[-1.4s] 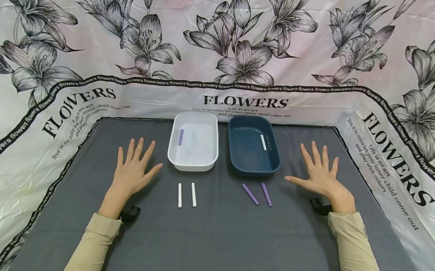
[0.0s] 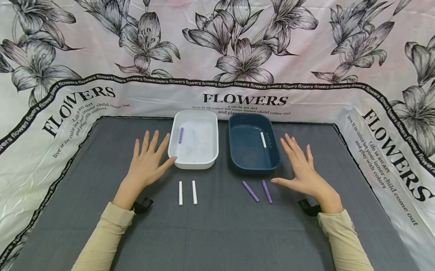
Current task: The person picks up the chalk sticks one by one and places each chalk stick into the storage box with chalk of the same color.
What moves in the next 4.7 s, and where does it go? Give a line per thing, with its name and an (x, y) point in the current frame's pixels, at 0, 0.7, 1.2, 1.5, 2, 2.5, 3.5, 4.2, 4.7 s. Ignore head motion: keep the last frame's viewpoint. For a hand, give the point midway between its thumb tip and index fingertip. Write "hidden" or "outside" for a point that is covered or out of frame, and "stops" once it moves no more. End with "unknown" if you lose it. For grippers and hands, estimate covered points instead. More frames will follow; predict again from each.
purple chalk stick: (251, 191) (251, 191) (251, 191) (251, 191) (251, 191) (252, 193) (250, 191) (244, 181) (237, 166)
left hand: (176, 147) (186, 147) (191, 148) stops
right hand: (279, 161) (262, 177) (254, 188) (252, 191) (252, 191) (252, 190) (251, 189) (246, 179) (240, 165)

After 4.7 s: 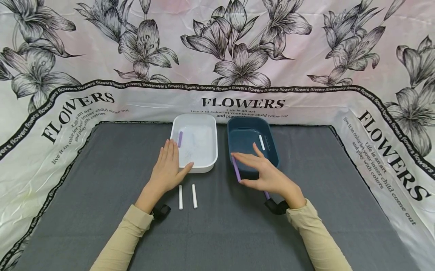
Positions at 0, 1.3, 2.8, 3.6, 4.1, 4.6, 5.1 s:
purple chalk stick: (237, 169) (207, 131) (192, 125) (190, 133) (193, 137) stops
right hand: (239, 168) (211, 130) (195, 124) (194, 133) (195, 138) stops

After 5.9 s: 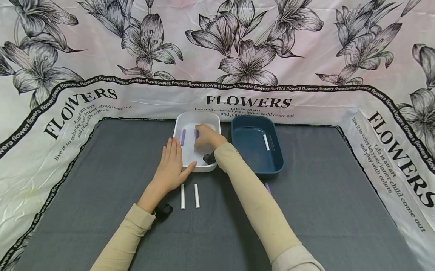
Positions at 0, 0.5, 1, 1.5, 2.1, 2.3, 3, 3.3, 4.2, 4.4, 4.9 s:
right hand: (199, 136) (201, 131) (202, 125) (210, 132) (236, 140) (248, 142) (285, 165) (283, 178) (274, 191) stops

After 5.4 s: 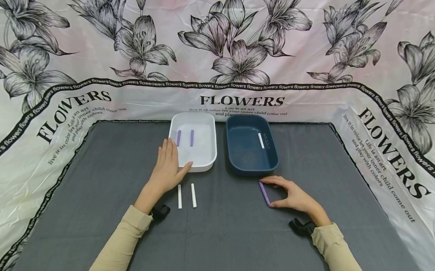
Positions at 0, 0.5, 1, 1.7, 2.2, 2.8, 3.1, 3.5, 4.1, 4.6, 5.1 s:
purple chalk stick: (264, 193) (261, 193) (256, 190) (249, 189) (245, 186) (238, 177) (234, 168) (229, 161) (222, 150) (219, 143) (213, 137)
right hand: (268, 191) (265, 191) (261, 189) (253, 188) (248, 186) (243, 176) (238, 167) (234, 161) (228, 150) (223, 142) (217, 136)

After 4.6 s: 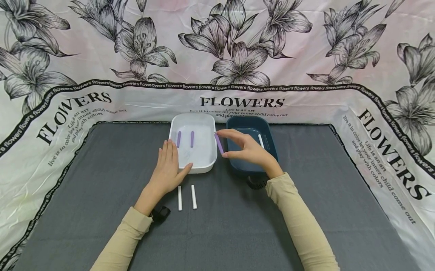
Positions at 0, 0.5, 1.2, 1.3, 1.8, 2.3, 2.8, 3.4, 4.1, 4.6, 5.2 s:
purple chalk stick: (220, 145) (214, 138) (208, 134) (208, 133) (205, 135) (202, 135) (204, 134) (203, 136) hidden hidden hidden
right hand: (224, 143) (218, 138) (211, 133) (211, 133) (209, 133) (205, 134) (209, 138) stops

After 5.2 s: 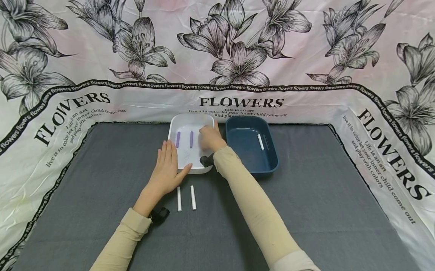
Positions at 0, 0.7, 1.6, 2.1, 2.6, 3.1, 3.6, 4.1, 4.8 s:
right hand: (205, 140) (201, 137) (201, 130) (209, 124) (226, 126) (254, 131) (270, 146) (270, 154) unknown

